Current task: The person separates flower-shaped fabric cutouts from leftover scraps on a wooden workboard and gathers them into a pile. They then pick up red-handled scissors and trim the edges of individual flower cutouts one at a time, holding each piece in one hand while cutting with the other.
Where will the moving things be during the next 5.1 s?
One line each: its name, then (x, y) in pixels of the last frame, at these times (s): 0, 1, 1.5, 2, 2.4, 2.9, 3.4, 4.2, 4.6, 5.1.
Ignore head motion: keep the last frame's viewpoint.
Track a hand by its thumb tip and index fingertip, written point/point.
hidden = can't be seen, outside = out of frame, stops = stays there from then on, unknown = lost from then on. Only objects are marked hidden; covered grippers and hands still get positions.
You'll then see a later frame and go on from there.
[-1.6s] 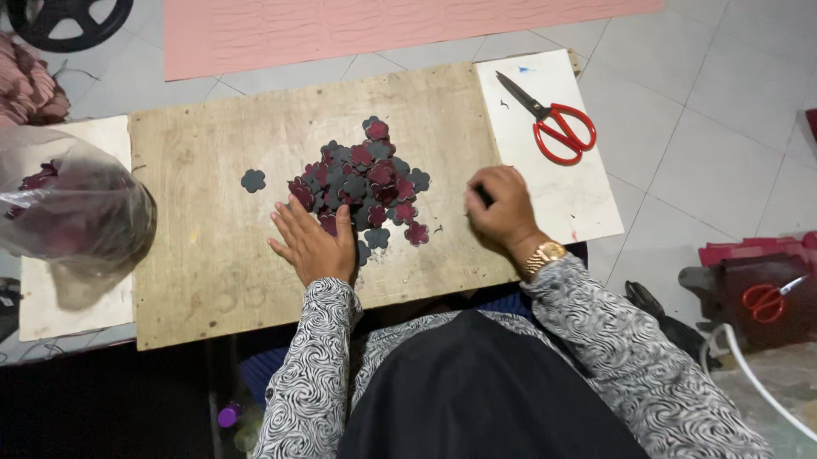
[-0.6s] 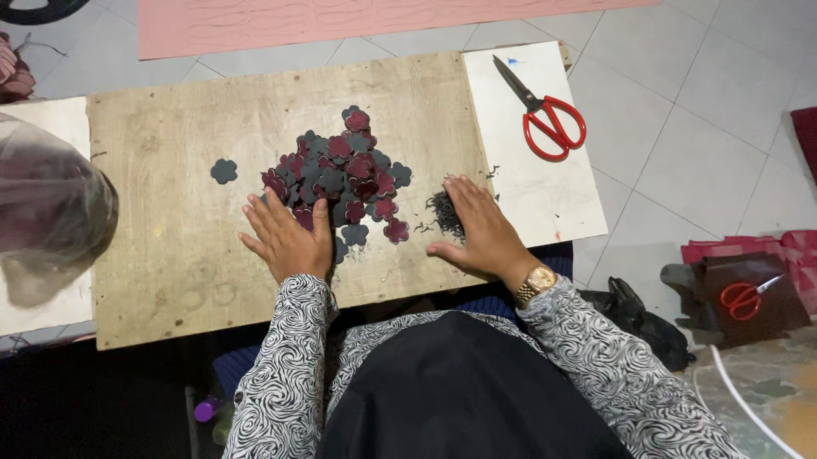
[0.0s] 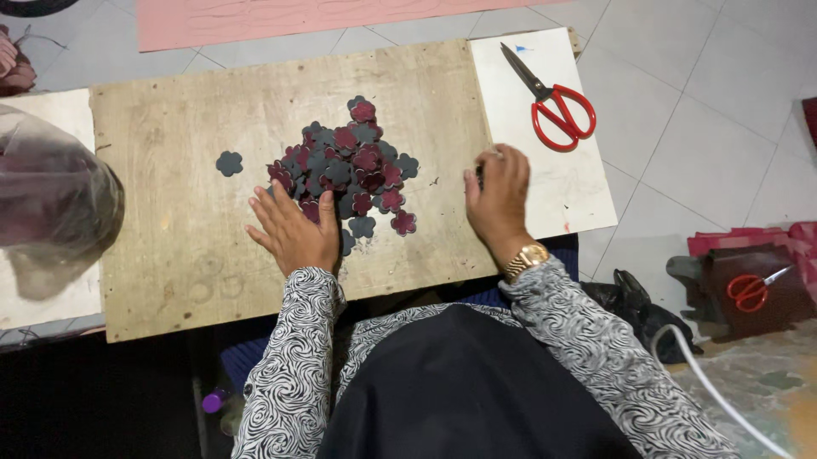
pile of maroon and gray flower cutouts: (343, 167) (345, 168) (345, 169) (346, 169) (344, 171) (343, 168) (341, 173) (354, 170) (404, 173) (433, 163)
clump of dark fabric scraps: (481, 172) (566, 163) hidden hidden hidden hidden hidden hidden hidden hidden
left hand: (327, 193)/(271, 183) (328, 194)/(274, 184) (322, 194)/(271, 184) (319, 195)/(264, 187) (318, 194)/(263, 186) (326, 194)/(263, 183) (327, 192)/(263, 181) (330, 153)/(282, 123) (403, 172)/(375, 135) (394, 101)/(345, 77)
right hand: (463, 175)/(478, 159) (566, 135)/(569, 154) (658, 270)/(653, 276) (674, 277)/(669, 285) (615, 215)/(623, 216) (446, 175)/(461, 141) (512, 234)/(503, 201) (597, 214)/(586, 204) (631, 213)/(639, 214) (454, 186)/(476, 139)

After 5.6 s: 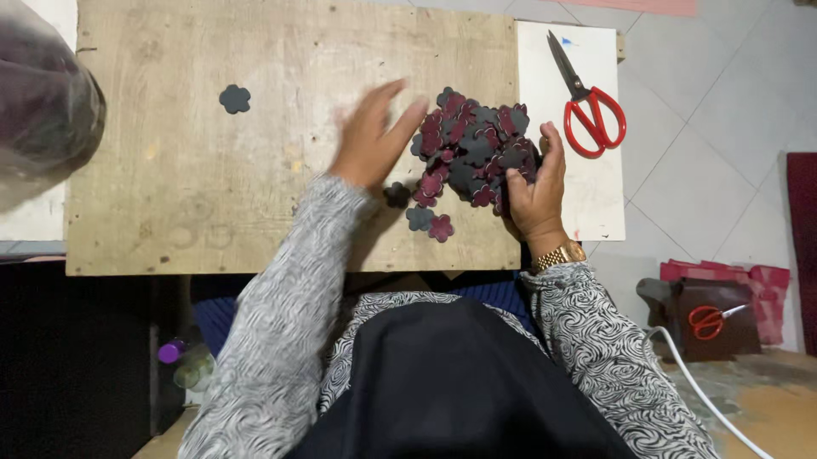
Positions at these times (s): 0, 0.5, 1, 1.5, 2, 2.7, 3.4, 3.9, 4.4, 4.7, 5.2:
red-handled scissors: (583, 98) (583, 98) (583, 98) (583, 98) (583, 98) (577, 90) (561, 97) (564, 102) (575, 102) (444, 99) (408, 108)
pile of maroon and gray flower cutouts: (472, 150) (473, 146) (475, 142) (501, 135) (467, 139) (468, 148) (458, 146) (455, 148) (466, 147) (479, 146) (479, 146)
left hand: (425, 108)/(402, 81) (474, 219)/(416, 131) (462, 193)/(416, 127) (435, 227)/(424, 206) (462, 220)/(446, 157) (466, 190)/(436, 130) (463, 184)/(435, 134) (454, 179)/(430, 166) (448, 180)/(446, 157) (466, 163)/(471, 149) (450, 166)/(451, 153)
right hand: (513, 170)/(545, 125) (487, 164)/(519, 126) (503, 145)/(523, 119) (389, 99)/(384, 100) (491, 132)/(480, 123) (562, 121)/(588, 92) (549, 109)/(570, 86) (550, 119)/(578, 99) (587, 126)/(619, 105) (485, 132)/(500, 95) (461, 149)/(493, 108)

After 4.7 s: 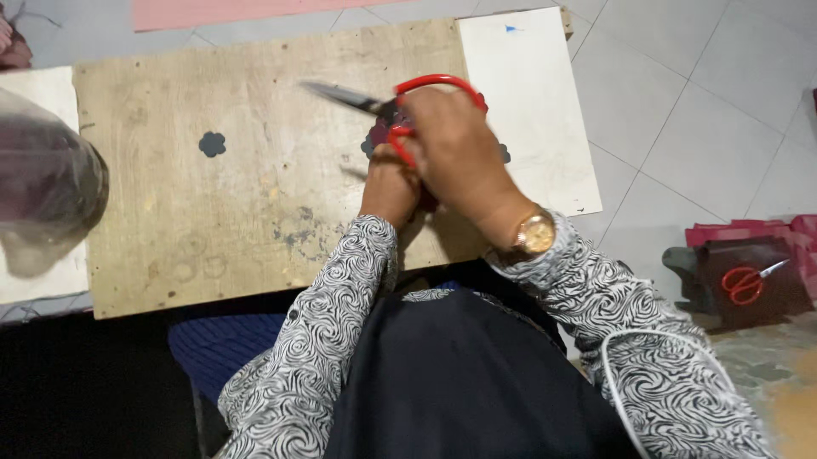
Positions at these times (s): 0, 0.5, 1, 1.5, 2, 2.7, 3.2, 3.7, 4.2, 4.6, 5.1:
red-handled scissors: (387, 110) (357, 122) (415, 201) (378, 220) (398, 207) (361, 224) (361, 225) (358, 220) (358, 219) stops
maroon flower cutout: hidden hidden (354, 164) (352, 171) (333, 162) (345, 172) (348, 172) (348, 172) (348, 172) (349, 174) (359, 181)
left hand: (424, 163)/(427, 149) (402, 169)/(403, 156) (349, 169)/(346, 151) (341, 175)/(337, 160) (329, 171)/(320, 154) (336, 181)/(303, 148) (339, 182)/(305, 149) (339, 182)/(305, 150) (340, 183)/(305, 147) (341, 180)/(328, 162) (352, 184)/(351, 178)
right hand: (409, 133)/(409, 99) (380, 153)/(397, 112) (411, 250)/(391, 198) (402, 266)/(363, 233) (389, 269)/(405, 211) (391, 268)/(367, 239) (393, 262)/(369, 245) (396, 258)/(372, 254) (400, 257)/(382, 254) stops

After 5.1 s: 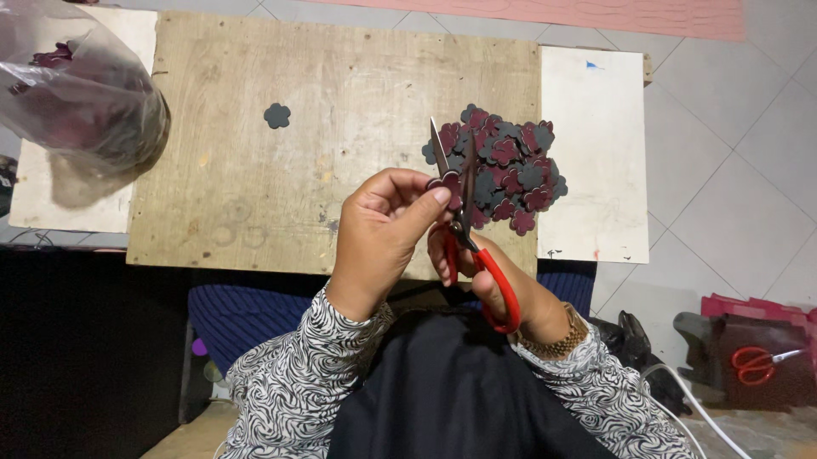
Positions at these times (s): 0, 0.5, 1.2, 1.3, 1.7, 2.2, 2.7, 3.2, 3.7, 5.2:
maroon flower cutout: (446, 191) (442, 192) (445, 196) (444, 196) (446, 201) (451, 209) (451, 208) (452, 202) (443, 200) (437, 202)
left hand: (438, 193)/(437, 187) (432, 195)/(435, 191) (439, 199)/(440, 195) (439, 201)/(442, 197) (443, 205)/(439, 200) (451, 211)/(444, 208) (453, 208)/(446, 208) (450, 201)/(446, 205) (439, 197)/(440, 197) (432, 196)/(429, 202)
right hand: (490, 282)/(442, 268) (512, 273)/(438, 267) (494, 292)/(431, 245) (495, 294)/(429, 253) (493, 291)/(436, 249) (498, 291)/(433, 254) (499, 288)/(434, 260) (481, 279)/(440, 259) (482, 277)/(441, 263) (480, 277)/(433, 265)

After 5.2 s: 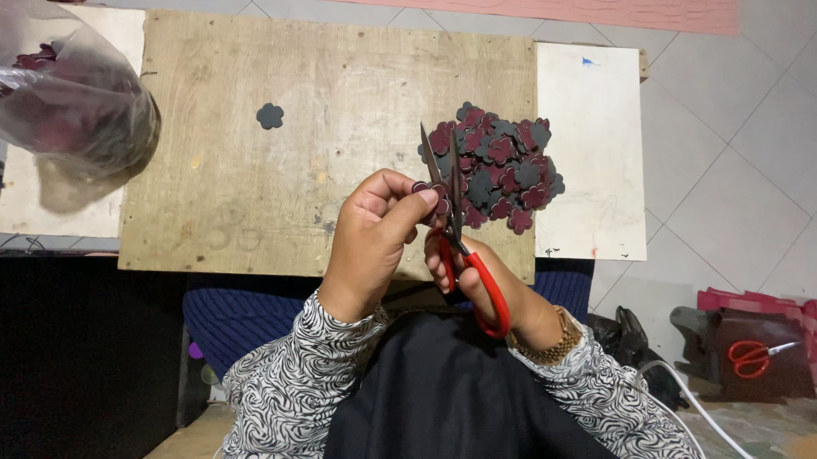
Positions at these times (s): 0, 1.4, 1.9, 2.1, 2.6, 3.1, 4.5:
maroon flower cutout: (431, 200) (420, 196) (413, 193) (408, 187) (406, 181) (407, 179) (427, 178)
left hand: (427, 194)/(424, 200) (414, 190)/(411, 188) (411, 187)/(408, 183) (409, 191)/(402, 177) (404, 184)/(390, 166) (406, 183)/(394, 171) (424, 184)/(406, 169)
right hand: (476, 276)/(429, 265) (466, 265)/(436, 271) (465, 263)/(439, 276) (462, 266)/(439, 278) (457, 270)/(440, 283) (471, 301)/(425, 275) (472, 284)/(427, 254)

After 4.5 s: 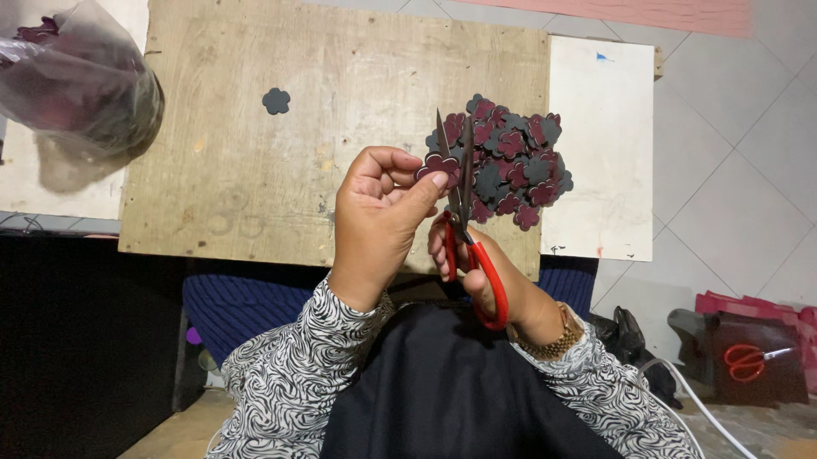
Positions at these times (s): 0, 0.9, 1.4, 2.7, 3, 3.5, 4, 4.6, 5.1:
maroon flower cutout: (438, 172) (431, 167) (428, 172) (427, 179) (430, 179) (437, 187) (444, 197) (453, 204) (453, 199)
left hand: (435, 177)/(417, 162) (427, 176)/(411, 152) (423, 174)/(415, 159) (412, 173)/(408, 163) (421, 185)/(410, 168) (429, 193)/(418, 172) (438, 202)/(432, 192) (448, 205)/(445, 202) (449, 201)/(443, 207)
right hand: (481, 282)/(434, 250) (484, 277)/(446, 261) (476, 269)/(446, 268) (474, 266)/(446, 273) (474, 276)/(442, 271) (475, 277)/(440, 268) (488, 286)/(433, 265) (492, 275)/(445, 269) (483, 267)/(448, 266)

